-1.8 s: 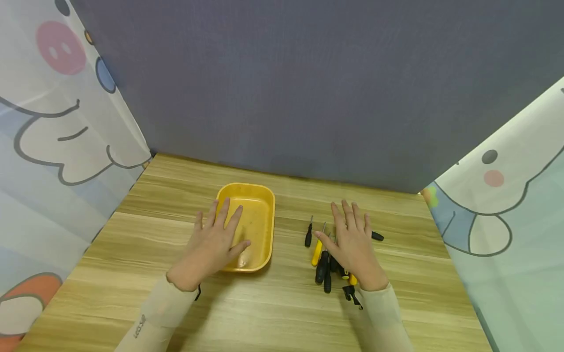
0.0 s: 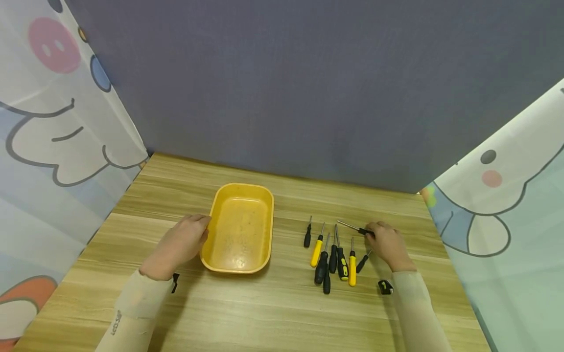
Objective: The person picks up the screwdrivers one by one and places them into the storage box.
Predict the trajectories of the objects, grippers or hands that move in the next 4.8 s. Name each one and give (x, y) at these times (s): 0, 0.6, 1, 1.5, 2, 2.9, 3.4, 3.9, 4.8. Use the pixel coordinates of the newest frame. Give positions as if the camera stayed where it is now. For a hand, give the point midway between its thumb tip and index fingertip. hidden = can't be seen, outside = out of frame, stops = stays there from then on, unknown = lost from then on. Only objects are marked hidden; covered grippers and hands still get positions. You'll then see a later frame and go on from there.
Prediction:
black-handled screwdriver: (360, 230) (361, 229) (360, 227) (355, 226) (330, 221) (274, 215) (234, 216) (225, 217) (218, 226)
right hand: (370, 235) (371, 237) (369, 235) (362, 235) (333, 232) (271, 223) (227, 225) (217, 225) (239, 223)

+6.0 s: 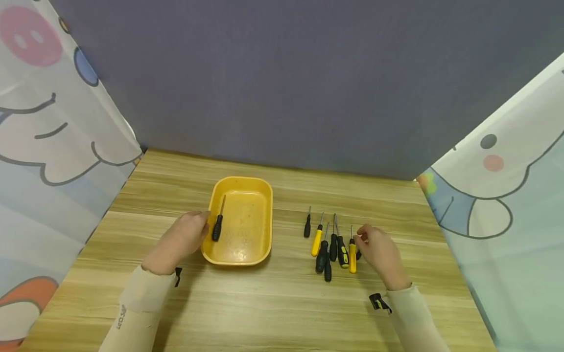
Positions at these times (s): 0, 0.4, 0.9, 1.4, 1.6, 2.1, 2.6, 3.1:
yellow-handled screwdriver: (352, 250) (352, 250) (351, 249) (352, 247) (350, 242) (327, 230) (281, 214) (242, 209)
right hand: (360, 240) (359, 251) (353, 251) (354, 248) (351, 243) (327, 228) (280, 214) (241, 208)

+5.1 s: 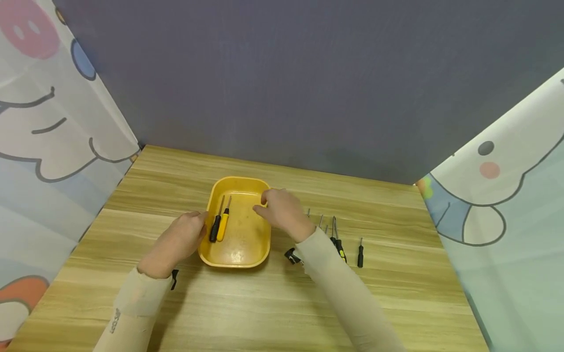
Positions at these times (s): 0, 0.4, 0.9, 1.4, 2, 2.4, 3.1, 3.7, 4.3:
small black screwdriver: (360, 253) (360, 253) (360, 253) (360, 253) (365, 253) (364, 252) (362, 250) (336, 230) (294, 209)
right hand: (255, 209) (307, 221) (356, 248) (367, 261) (364, 259) (364, 257) (363, 256) (335, 232) (291, 210)

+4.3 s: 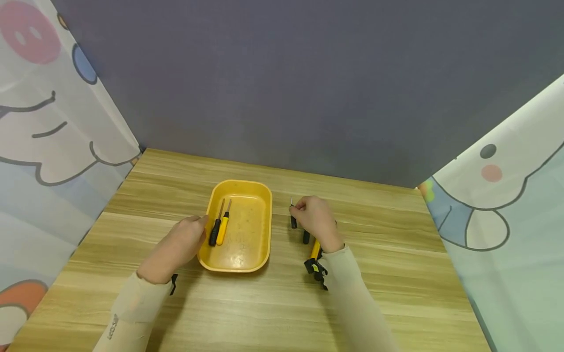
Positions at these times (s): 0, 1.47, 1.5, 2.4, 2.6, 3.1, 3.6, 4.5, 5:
small black screwdriver: (293, 213) (229, 225) stops
black and yellow patterned screwdriver: (341, 252) (341, 252) (341, 252) (341, 252) (341, 252) (341, 252) (341, 252) (342, 251) (337, 240)
right hand: (291, 214) (227, 222) (227, 222) (267, 222) (287, 227) (342, 245) (344, 257) (344, 258) (339, 246)

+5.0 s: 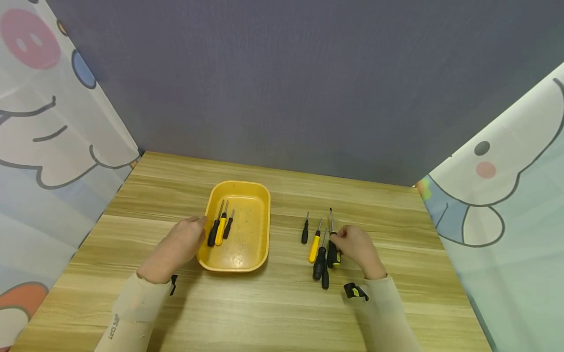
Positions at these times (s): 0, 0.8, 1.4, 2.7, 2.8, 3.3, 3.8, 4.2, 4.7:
black and yellow patterned screwdriver: (334, 238) (279, 211) (234, 204) (234, 223) stops
right hand: (337, 245) (279, 218) (235, 211) (233, 224) (237, 220) (278, 225) (323, 239) (337, 248) (334, 254)

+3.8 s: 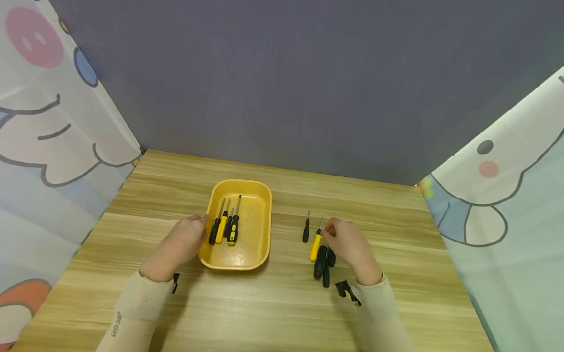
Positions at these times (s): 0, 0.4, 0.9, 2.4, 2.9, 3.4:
long black screwdriver: (332, 256) (332, 256) (334, 243) (317, 233) (285, 220) (252, 217)
right hand: (324, 238) (338, 247) (335, 253) (318, 242) (283, 229) (253, 226)

